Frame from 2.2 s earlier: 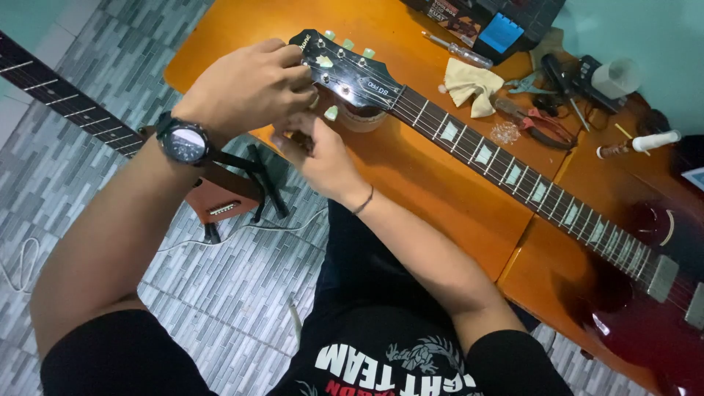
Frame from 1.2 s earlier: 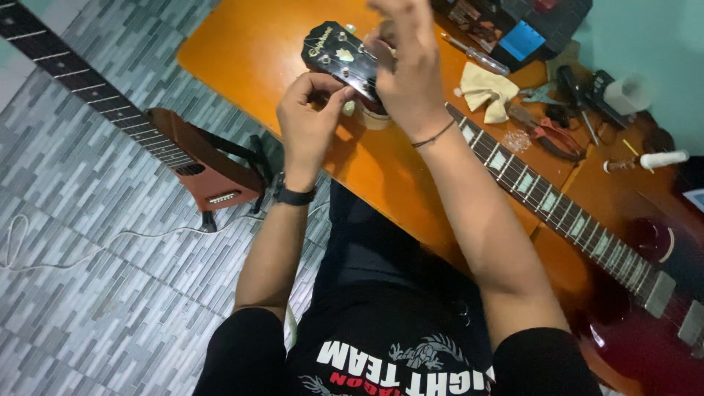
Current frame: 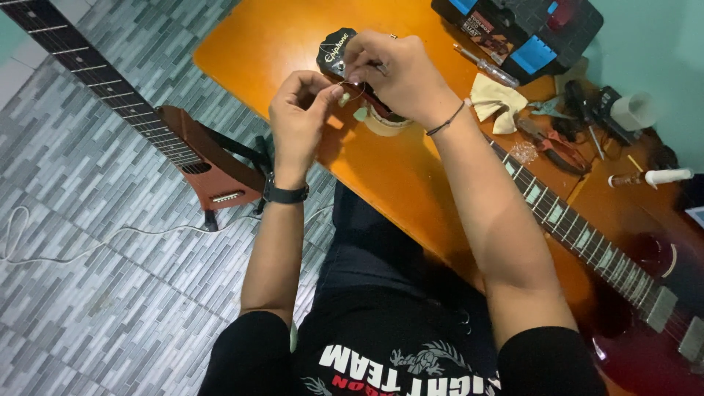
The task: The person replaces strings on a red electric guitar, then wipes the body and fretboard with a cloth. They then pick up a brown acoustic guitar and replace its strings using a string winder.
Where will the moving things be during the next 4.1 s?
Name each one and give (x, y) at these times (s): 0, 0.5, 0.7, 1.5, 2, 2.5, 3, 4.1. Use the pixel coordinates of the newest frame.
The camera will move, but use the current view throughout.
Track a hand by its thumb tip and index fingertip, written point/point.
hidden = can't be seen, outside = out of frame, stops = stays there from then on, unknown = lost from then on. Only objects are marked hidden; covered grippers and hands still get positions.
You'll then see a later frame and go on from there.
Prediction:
thin metal guitar string: (351, 89) (348, 74) (347, 72) (332, 65) (357, 78) (354, 76) (350, 79) (351, 81)
left hand: (339, 89)/(331, 87) (343, 72)/(344, 69) (344, 63)/(345, 65) (314, 60)/(313, 67) (355, 78)/(355, 81) (350, 78)/(351, 85) (344, 72)/(346, 80) (344, 90)/(347, 87)
right hand: (353, 70)/(350, 65) (360, 72)/(352, 72) (347, 80)/(353, 68) (368, 73)/(349, 67) (372, 72)/(354, 55) (370, 78)/(368, 75) (357, 86)/(369, 88) (360, 65)/(359, 66)

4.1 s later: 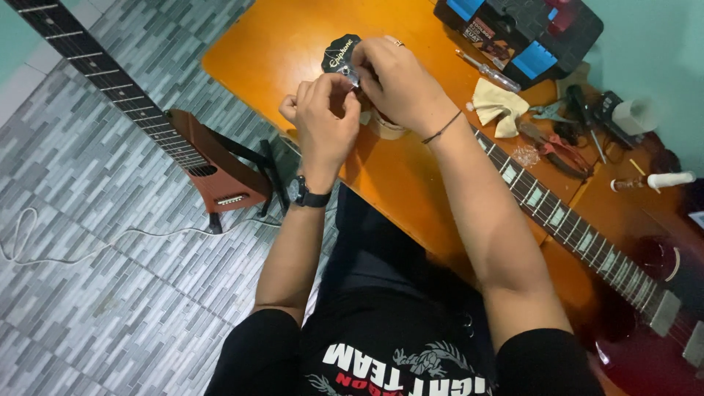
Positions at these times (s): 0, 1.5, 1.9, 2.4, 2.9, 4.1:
left hand: (349, 95)/(352, 92) (351, 74)/(349, 74) (351, 79)/(346, 73) (356, 79)/(355, 77) (351, 84)/(356, 82) (368, 145)/(363, 132)
right hand: (365, 71)/(363, 71) (369, 76)/(361, 80) (370, 80)/(363, 85) (367, 76)/(363, 80) (367, 85)/(370, 52) (511, 226)/(512, 216)

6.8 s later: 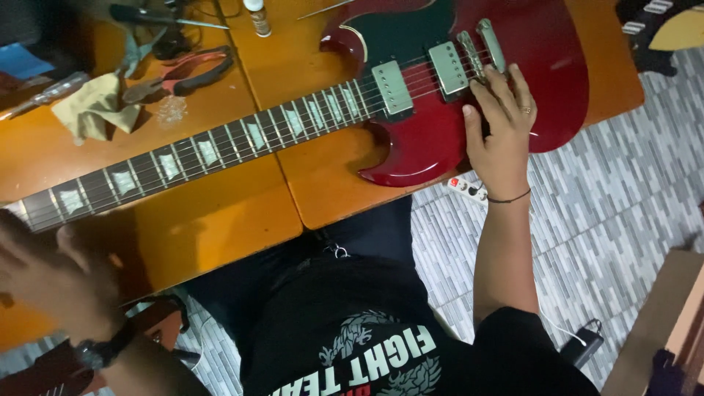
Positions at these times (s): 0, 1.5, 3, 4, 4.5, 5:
left hand: (64, 227)/outside (87, 235)/(115, 234) (146, 199)/(99, 160) (71, 217)/outside (194, 190)/(123, 157) (180, 251)/(175, 240)
right hand: (468, 104)/(471, 83) (360, 33)/(350, 21) (204, 177)/(191, 125) (292, 149)/(302, 81) (296, 150)/(306, 83) (313, 141)/(301, 82)

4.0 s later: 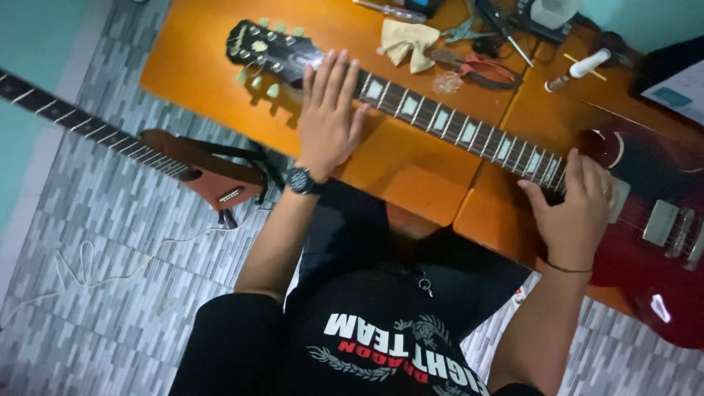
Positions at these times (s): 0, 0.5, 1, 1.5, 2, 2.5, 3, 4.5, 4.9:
pale yellow cloth: (409, 44) (409, 44) (409, 44) (409, 44) (409, 44) (396, 41) (394, 146) (298, 51) (350, 81)
left hand: (371, 103)/(356, 60) (452, 153)/(444, 103) (394, 175)/(397, 166) (387, 173)/(392, 161) (387, 170)/(392, 158) (384, 173)/(388, 164) (402, 125)/(401, 111) (303, 111)/(285, 85) (316, 114)/(294, 84)
right hand: (522, 182)/(575, 151) (525, 186)/(576, 155) (534, 188)/(568, 150) (548, 183)/(567, 154) (519, 159)/(550, 120) (411, 31)/(408, 33) (398, 153)/(403, 143) (305, 110)/(298, 57) (358, 138)/(360, 82)

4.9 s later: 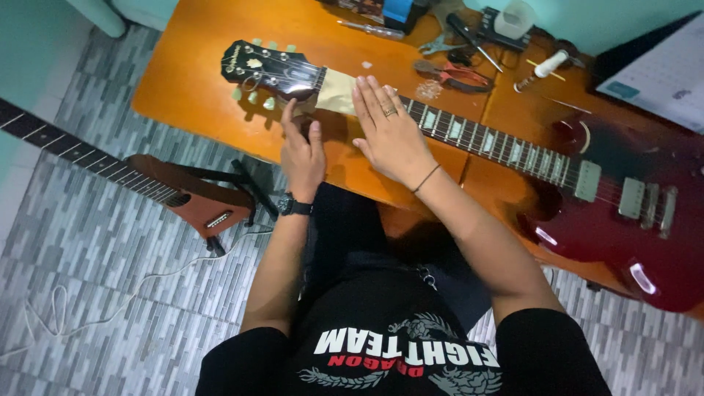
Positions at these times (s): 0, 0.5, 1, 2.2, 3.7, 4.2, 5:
pale yellow cloth: (341, 92) (429, 124) (531, 154) (680, 192) (610, 216) (563, 206) outside
left hand: (314, 123)/(291, 97) (318, 125)/(305, 104) (320, 123)/(314, 111) (312, 125)/(310, 129) (317, 125)/(312, 134) stops
right hand: (353, 144)/(352, 92) (426, 167)/(439, 122) (500, 191)/(535, 151) (631, 213)/(675, 197) (547, 246)/(591, 223) (530, 233)/(554, 211) outside

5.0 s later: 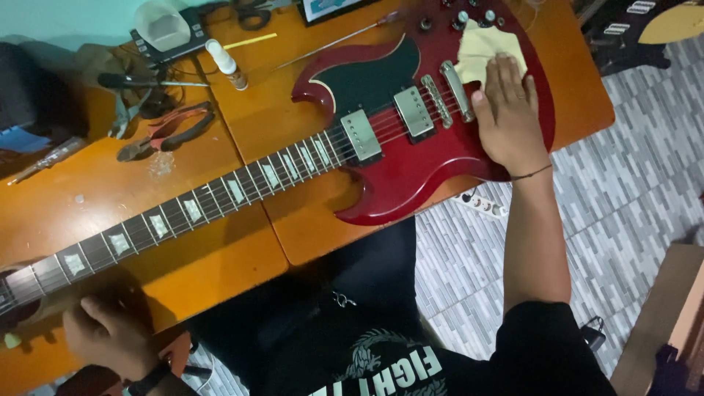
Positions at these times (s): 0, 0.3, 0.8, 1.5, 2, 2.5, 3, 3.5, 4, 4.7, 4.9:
pale yellow cloth: (487, 53) (456, 34) (395, 23) (290, 54) (256, 139) (240, 282) (235, 262) (194, 255) (162, 208) (117, 201) (117, 201)
left hand: (83, 303)/(93, 302) (80, 298)/(95, 303) (75, 294)/(92, 295) (87, 293)/(103, 306) (91, 297)/(103, 305) (245, 327)/(229, 265) (225, 270)/(230, 270) (166, 265)/(164, 264) (183, 259)/(181, 276) (177, 230)/(140, 200) (106, 251)/(63, 225)
right hand: (477, 91)/(490, 58) (441, 70)/(456, 42) (380, 77)/(390, 33) (297, 116)/(291, 63) (279, 147)/(243, 150) (246, 287)/(215, 296) (261, 262)/(242, 269) (233, 249)/(225, 231) (188, 261)/(227, 262) (273, 199)/(226, 159) (314, 177)/(278, 131)

